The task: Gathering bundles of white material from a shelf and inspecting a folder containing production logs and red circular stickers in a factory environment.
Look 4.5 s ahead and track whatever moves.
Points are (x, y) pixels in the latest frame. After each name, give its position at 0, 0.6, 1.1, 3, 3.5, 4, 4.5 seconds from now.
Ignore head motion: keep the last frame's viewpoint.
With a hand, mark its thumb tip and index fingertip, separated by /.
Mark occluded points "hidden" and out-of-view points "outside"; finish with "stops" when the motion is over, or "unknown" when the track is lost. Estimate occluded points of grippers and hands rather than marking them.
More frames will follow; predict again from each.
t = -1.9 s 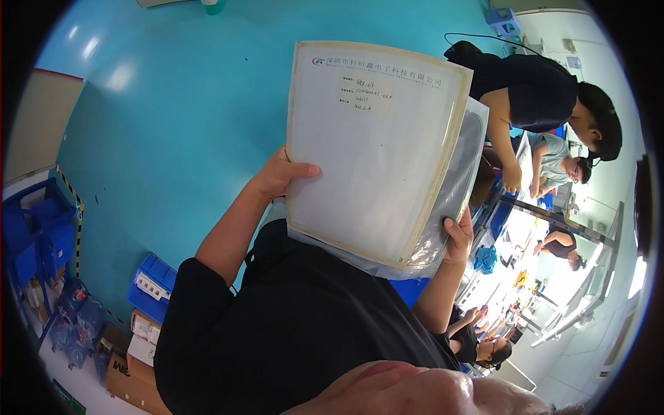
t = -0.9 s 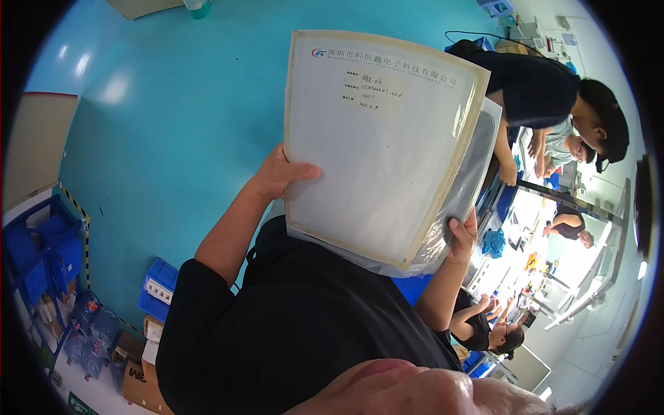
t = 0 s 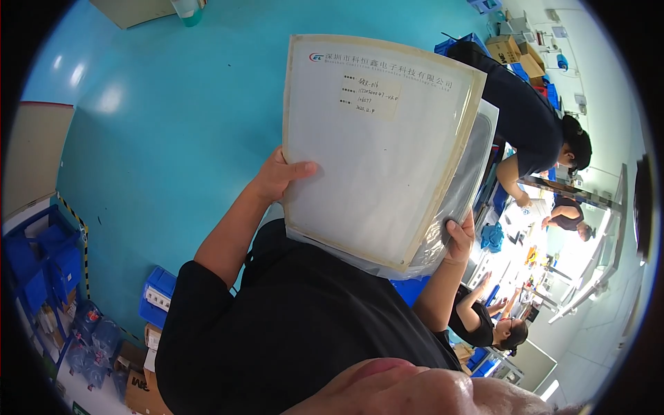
white labeled folder with plastic-sleeved dark panel: (379, 154) (382, 161) (384, 159) (380, 158) (374, 167) (375, 175) (355, 137)

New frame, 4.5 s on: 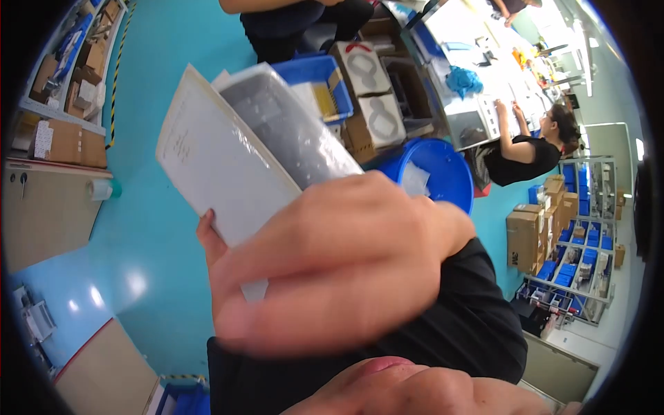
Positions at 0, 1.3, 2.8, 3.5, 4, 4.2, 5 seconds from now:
white labeled folder with plastic-sleeved dark panel: (249, 156) (273, 160) (287, 140) (289, 143) (285, 149) (272, 153) (246, 158)
white paper file folder with blue Chinese characters: (394, 16) (394, 16) (394, 16) (394, 16) (393, 35) (400, 39) (434, 51)
left hand: (211, 210)/(219, 193) (221, 189)/(227, 172) (252, 174)/(251, 162) (253, 177)/(253, 163) (249, 186)/(248, 173) (242, 193)/(242, 179) (217, 195)/(226, 183)
right hand: (287, 312)/(244, 301) (407, 145)/(404, 115) (390, 97)/(382, 87) (388, 98)/(379, 86) (387, 70)/(364, 64) (384, 70)/(369, 60) (433, 81)/(428, 73)

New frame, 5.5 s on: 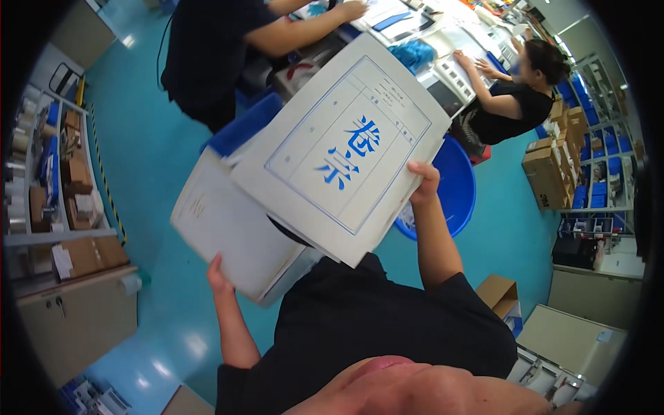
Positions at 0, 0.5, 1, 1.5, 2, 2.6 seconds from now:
white labeled folder with plastic-sleeved dark panel: (237, 230) (222, 203) (212, 225) (209, 231) (206, 225) (236, 171)
white paper file folder with blue Chinese characters: (345, 150) (307, 216) (294, 228) (286, 229) (279, 234) (271, 256)
left hand: (218, 254)/(222, 243) (234, 237)/(249, 227) (249, 262)/(252, 239) (249, 263)/(251, 242) (235, 254)/(252, 237) (226, 248)/(255, 230)
right hand: (412, 163)/(395, 141) (356, 211)/(337, 185) (330, 209)/(323, 182) (361, 192)/(363, 170) (321, 254)/(319, 218) (279, 360)/(246, 324)

